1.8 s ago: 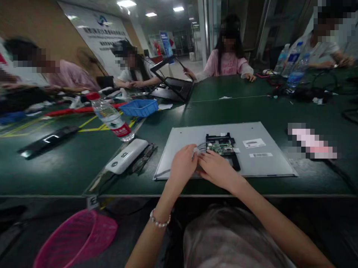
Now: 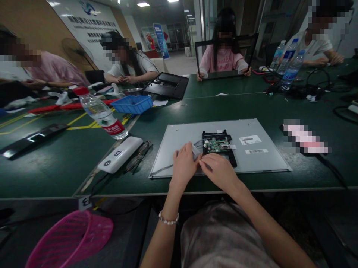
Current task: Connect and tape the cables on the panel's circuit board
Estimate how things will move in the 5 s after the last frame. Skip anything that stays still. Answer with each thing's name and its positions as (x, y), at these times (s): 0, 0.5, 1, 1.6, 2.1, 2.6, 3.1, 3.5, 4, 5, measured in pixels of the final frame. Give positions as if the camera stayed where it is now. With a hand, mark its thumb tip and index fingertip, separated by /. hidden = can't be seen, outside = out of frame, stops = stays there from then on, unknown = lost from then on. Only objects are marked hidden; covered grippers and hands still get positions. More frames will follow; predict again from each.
long white tape strip: (195, 151) (197, 149) (193, 142) (187, 138) stops
short white tape strip: (232, 147) (232, 147) (233, 145) (243, 139) (243, 139) (242, 140) (242, 140) (242, 140) (242, 140) hidden
small white tape piece: (220, 131) (220, 131) (220, 131) (220, 131) (221, 131) (232, 125) (232, 128) (231, 127) (223, 124) (210, 130)
left hand: (199, 155)/(194, 145) (199, 153)/(194, 142) (198, 155)/(203, 153) (185, 147)/(189, 147) (184, 149)/(189, 149) (185, 148)/(188, 147) (201, 137)/(203, 127) (211, 146)/(207, 127) (210, 151)/(209, 130) (211, 151)/(208, 129)
right hand: (202, 162)/(200, 166) (239, 137)/(234, 138) (236, 148)/(231, 145) (244, 134)/(241, 131) (220, 132)/(218, 132) (233, 125)/(230, 126) (234, 130)/(232, 129) (232, 128)/(231, 130) (224, 125)/(221, 126) (213, 132)/(210, 133)

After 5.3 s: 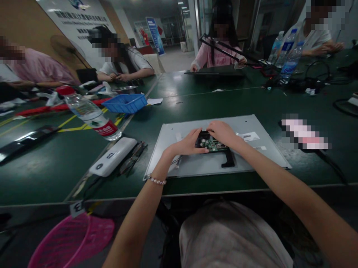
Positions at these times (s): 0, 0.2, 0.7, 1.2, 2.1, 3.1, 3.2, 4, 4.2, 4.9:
short white tape strip: hidden hidden hidden (239, 137) (234, 140) (230, 140) stops
left hand: (207, 152)/(203, 129) (207, 153)/(203, 130) (206, 152)/(203, 128) (207, 149)/(203, 126) (208, 149)/(206, 125) (228, 154)/(230, 147) stops
right hand: (209, 131)/(206, 133) (208, 132)/(205, 133) (209, 131)/(206, 128) (240, 138)/(235, 133) (236, 139)/(233, 137) (230, 142)/(224, 134) (232, 142)/(225, 138) (231, 143)/(228, 144) stops

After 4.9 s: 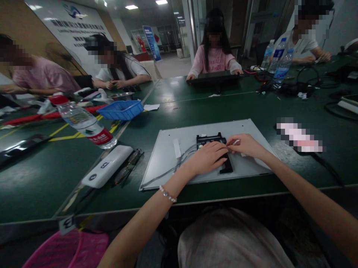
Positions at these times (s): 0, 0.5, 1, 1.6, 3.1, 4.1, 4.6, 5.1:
long white tape strip: (177, 148) (177, 148) (177, 148) (177, 148) (182, 159) (184, 159) (185, 161) (180, 150)
short white tape strip: (229, 147) (229, 148) (229, 148) (229, 149) (228, 150) (229, 149) (229, 150) (236, 143)
left hand: (227, 160)/(230, 153) (226, 159)/(230, 153) (226, 159)/(229, 154) (217, 147)/(220, 139) (175, 151)/(175, 145) (186, 161)/(184, 150) (188, 164)/(191, 157) (177, 158)/(182, 156)
right hand: (229, 148)/(228, 147) (233, 147)/(229, 148) (232, 149)/(228, 151) (234, 146)/(230, 147) (232, 146)/(227, 148) (234, 144)/(229, 143) (232, 151)/(229, 150) (239, 140)/(238, 139)

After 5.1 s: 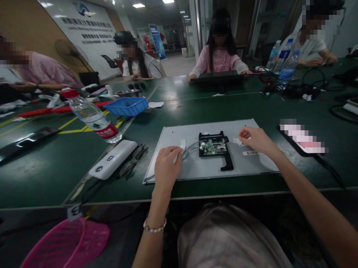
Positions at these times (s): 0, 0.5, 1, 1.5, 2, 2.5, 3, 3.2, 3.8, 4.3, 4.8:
short white tape strip: (238, 141) (238, 142) (238, 142) (238, 142) (238, 142) (238, 142) (238, 141) (236, 141) (227, 146) stops
small white tape piece: (206, 133) (206, 133) (206, 133) (217, 132) stops
left hand: (180, 153)/(184, 152) (179, 155)/(182, 152) (180, 154)/(182, 150) (194, 136)/(196, 129) (209, 140)/(208, 129) (208, 138)/(208, 129) (221, 153)/(222, 138) (220, 156)/(224, 142) (222, 155)/(228, 147) (223, 154)/(228, 149) (223, 154)/(228, 146)
right hand: (241, 139)/(240, 138) (224, 134)/(219, 129) (207, 135)/(205, 136) (219, 131)/(216, 133) (219, 133)/(216, 136) (220, 128)/(217, 129) (237, 143)/(236, 140) (238, 142)/(236, 142) (230, 147)/(223, 140) (233, 148)/(228, 146) (230, 141)/(227, 142)

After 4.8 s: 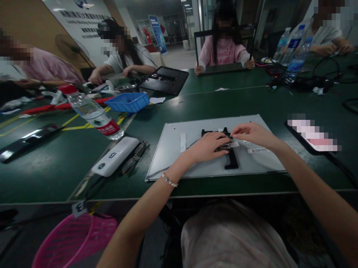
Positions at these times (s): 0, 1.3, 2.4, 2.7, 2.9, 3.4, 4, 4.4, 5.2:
long white tape strip: (183, 142) (185, 149) (187, 151) (188, 151) stops
left hand: (228, 152)/(233, 143) (182, 142)/(184, 142) (188, 157)/(190, 153) (188, 156)/(188, 150) (189, 155)/(190, 149) (189, 156)/(188, 147) (189, 157)/(185, 146) (189, 157)/(185, 146) (191, 157)/(190, 147)
right hand: (235, 138)/(232, 139) (207, 160)/(196, 151) (194, 179)/(189, 164) (193, 181)/(190, 164) (194, 181)/(190, 165) (197, 180)/(192, 164) (197, 179)/(192, 166) (198, 177)/(192, 166) (238, 147)/(235, 138)

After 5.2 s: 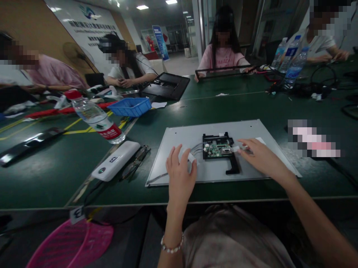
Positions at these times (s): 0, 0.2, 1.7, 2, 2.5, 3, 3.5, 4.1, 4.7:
long white tape strip: (191, 157) (190, 158) (187, 153) (187, 153) (181, 153) hidden hidden hidden hidden
short white tape strip: (235, 149) (235, 148) (245, 144) stops
small white tape piece: (222, 134) (222, 134) (232, 132) (232, 131) (232, 132) (231, 132) (233, 130) stops
left hand: (193, 162)/(192, 151) (196, 163)/(196, 154) (196, 166)/(199, 159) (196, 166)/(198, 156) (177, 150)/(183, 145) (191, 151)/(193, 141) (209, 157)/(211, 129) (208, 158)/(210, 132) (208, 159)/(210, 132)
right hand: (240, 152)/(236, 143) (240, 149)/(234, 143) (236, 131)/(232, 128) (236, 132)/(232, 130) (236, 133)/(232, 131) (235, 133)/(231, 131) (235, 132)/(233, 132) (235, 131)/(233, 131) (234, 128)/(231, 129)

